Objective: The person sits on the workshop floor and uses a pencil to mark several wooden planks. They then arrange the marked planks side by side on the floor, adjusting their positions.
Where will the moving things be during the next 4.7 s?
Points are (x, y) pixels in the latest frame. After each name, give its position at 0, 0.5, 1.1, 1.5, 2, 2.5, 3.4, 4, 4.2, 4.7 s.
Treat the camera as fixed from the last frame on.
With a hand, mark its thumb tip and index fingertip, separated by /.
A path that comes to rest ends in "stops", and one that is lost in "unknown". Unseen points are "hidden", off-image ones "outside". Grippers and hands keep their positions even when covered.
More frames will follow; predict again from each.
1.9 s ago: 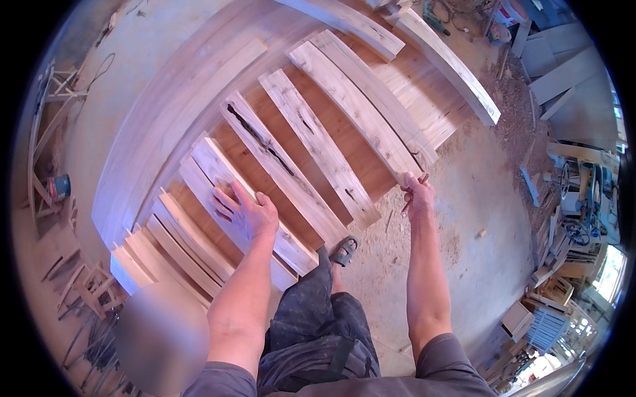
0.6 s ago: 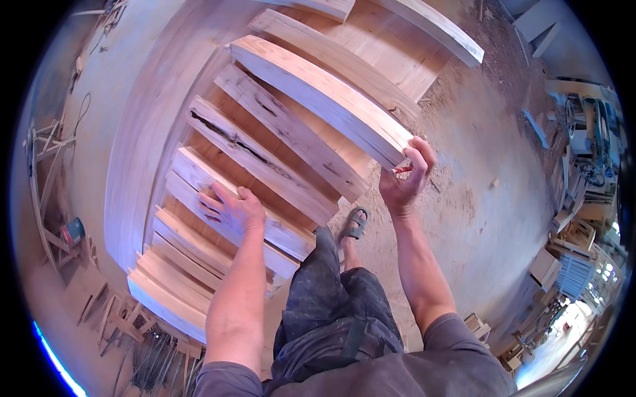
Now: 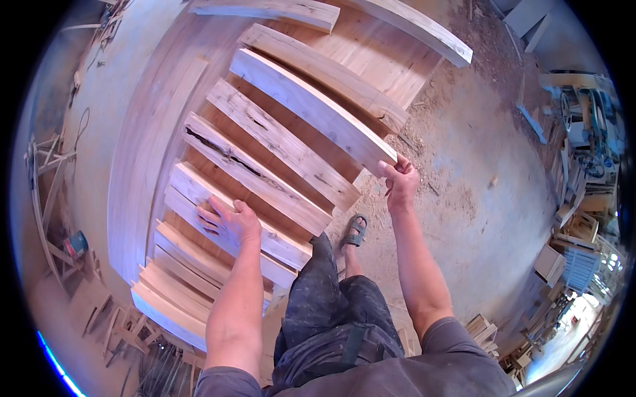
curved plank with small knots: (318, 107) (305, 103) stops
curved plank with knot at one end: (326, 72) (326, 72) (321, 69) (321, 71) (317, 69) (319, 71) (349, 81) (374, 71) (372, 80) (365, 83)
left hand: (235, 203)/(208, 199) (237, 203)/(211, 198) (237, 205)/(212, 201) (239, 204)/(213, 199) (240, 206)/(214, 200) (238, 207)/(208, 204) (394, 112)/(346, 114) (405, 118)/(376, 105) (371, 128)/(389, 115) (367, 131)/(394, 118)
right hand: (381, 163)/(389, 155) (393, 147)/(394, 147) (394, 115)/(397, 108) (393, 119)/(395, 112) (395, 122)/(394, 118) (389, 124)/(389, 116) (441, 133)/(437, 140) (438, 124)/(426, 140) (442, 146)/(428, 143) (439, 163)/(425, 146)

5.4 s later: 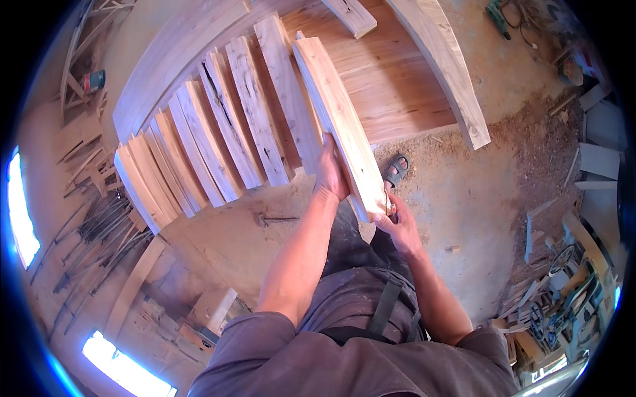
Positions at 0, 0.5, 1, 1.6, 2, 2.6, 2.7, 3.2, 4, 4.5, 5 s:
curved plank with knot at one end: (342, 124) (348, 136) (345, 136) (347, 136) (347, 116) (328, 87) (328, 84) (333, 78) (322, 67) stops
pale curved plank with tenon: (445, 65) (445, 65) (445, 65) (445, 65) (445, 65) (445, 65) (441, 62) (430, 69) (406, 76) (424, 73) (438, 75)
left hand: (322, 133)/(356, 134) (319, 133)/(361, 134) (320, 131)/(351, 131) (331, 142)/(360, 144) (351, 139)/(353, 134) (364, 122)/(325, 106) (367, 120)/(323, 103) (359, 113)/(315, 91) (347, 98)/(317, 78) stops
right hand: (373, 217)/(378, 198) (382, 223)/(376, 195) (376, 227)/(390, 196) (377, 222)/(383, 197) (386, 195)/(387, 172) (446, 149)/(457, 135) (471, 146)/(484, 136) (464, 143)/(462, 137) (424, 164)/(444, 150) (458, 155)/(448, 150) (464, 150)/(445, 144)

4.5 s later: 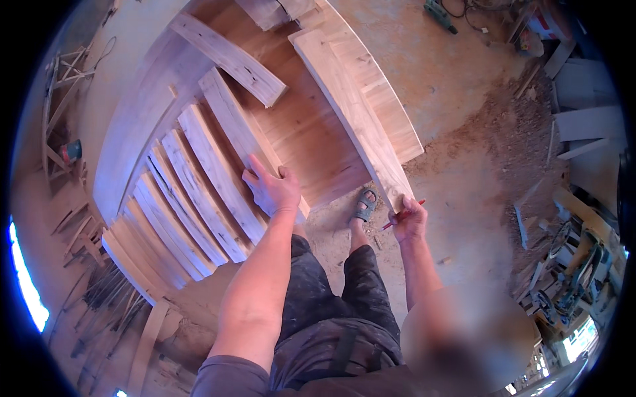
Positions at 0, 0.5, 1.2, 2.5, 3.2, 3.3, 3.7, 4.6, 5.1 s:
curved plank with knot at one end: (249, 141) (247, 143) (253, 139) (270, 128) (267, 137) (265, 139) (270, 138) (285, 142) (282, 146)
pale curved plank with tenon: (355, 117) (372, 114) (367, 107) (364, 93) stops
left hand: (280, 170)/(248, 157) (279, 168)/(247, 156) (286, 169)/(253, 155) (294, 168)/(264, 152) (287, 175)/(253, 163) (284, 175)/(252, 164) (306, 195)/(270, 193) (323, 222)/(298, 225) (309, 229)/(298, 225)
right hand: (409, 195)/(399, 190) (416, 186)/(394, 186) (426, 186)/(427, 173) (384, 103)/(392, 96) (383, 103)/(390, 101) (382, 104)/(389, 101) (383, 105)/(390, 99) (387, 92)/(398, 84) (386, 94)/(398, 86)

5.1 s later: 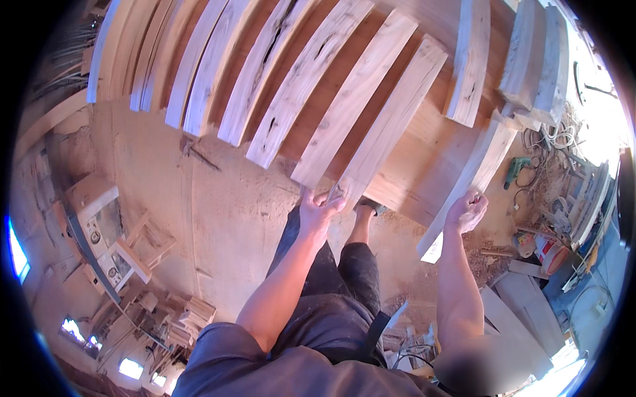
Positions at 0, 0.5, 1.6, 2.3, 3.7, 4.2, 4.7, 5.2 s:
curved plank with small knots: (353, 97) (358, 89) (318, 51) stops
curved plank with knot at one end: (391, 124) (385, 122) (389, 124) (306, 120) (307, 125) (309, 125) (302, 122) (318, 127)
left hand: (343, 200)/(322, 180) (306, 173)/(306, 166) (349, 201)/(339, 185) (214, 126)/(197, 121) (277, 144)/(279, 101) (279, 143)/(278, 102) (276, 141)/(274, 104) (282, 145)/(289, 110)
right hand: (473, 193)/(477, 194) (472, 192)/(473, 194) (473, 192)/(477, 193) (479, 187)/(481, 190) (333, 86)/(329, 74) (327, 85)/(317, 76) (319, 83)/(311, 74) (320, 92)/(314, 84)

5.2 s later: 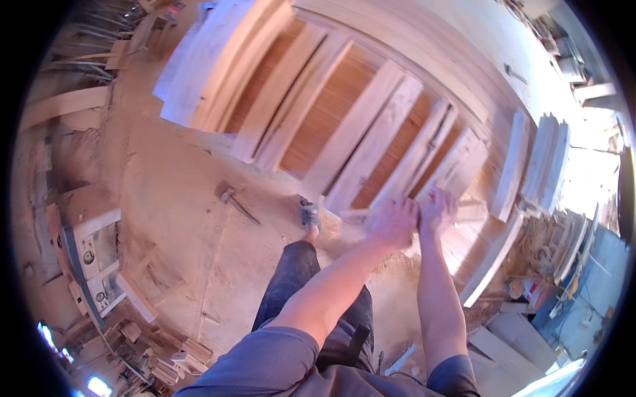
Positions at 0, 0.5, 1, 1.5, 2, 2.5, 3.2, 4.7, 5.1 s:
left hand: (407, 234)/(413, 208) (309, 164)/(289, 135) (298, 130)/(274, 92) (294, 134)/(271, 97) (293, 119)/(262, 96) (261, 97)/(253, 90) (260, 96)/(252, 89) (295, 123)/(266, 90) (368, 159)/(340, 122)

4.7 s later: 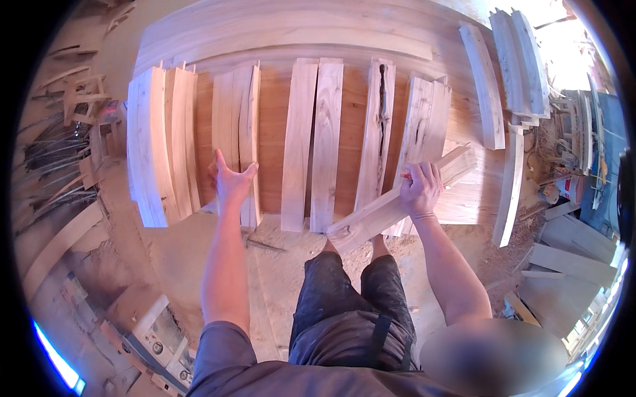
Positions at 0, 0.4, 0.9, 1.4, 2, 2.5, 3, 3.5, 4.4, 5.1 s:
curved plank with knot at one end: (402, 200) (400, 203) (405, 196) (405, 194) (428, 193) (464, 168) (459, 165) (460, 162) (458, 159) (458, 176)
curved plank with dark grain: (326, 144) (327, 142) (345, 153) (348, 148) stops
plain pale curved plank: (298, 144) (299, 139) (320, 144) (324, 139) (326, 143) stops
left hand: (255, 165)/(216, 150) (335, 163)/(290, 144) (334, 161)/(298, 140) (330, 151)/(301, 140) (329, 154)/(301, 142) (330, 157)/(303, 145) (323, 156)/(296, 143) (319, 155)/(293, 142) (318, 155)/(290, 144) (327, 149)/(295, 139)
right hand: (411, 177)/(410, 169) (405, 176)/(407, 170) (400, 178)/(403, 171) (395, 225)/(411, 217) (430, 207)/(434, 197) (457, 186)/(471, 174) (452, 186)/(473, 172) (454, 186)/(473, 172) (452, 185)/(470, 172) (467, 181)/(469, 178)

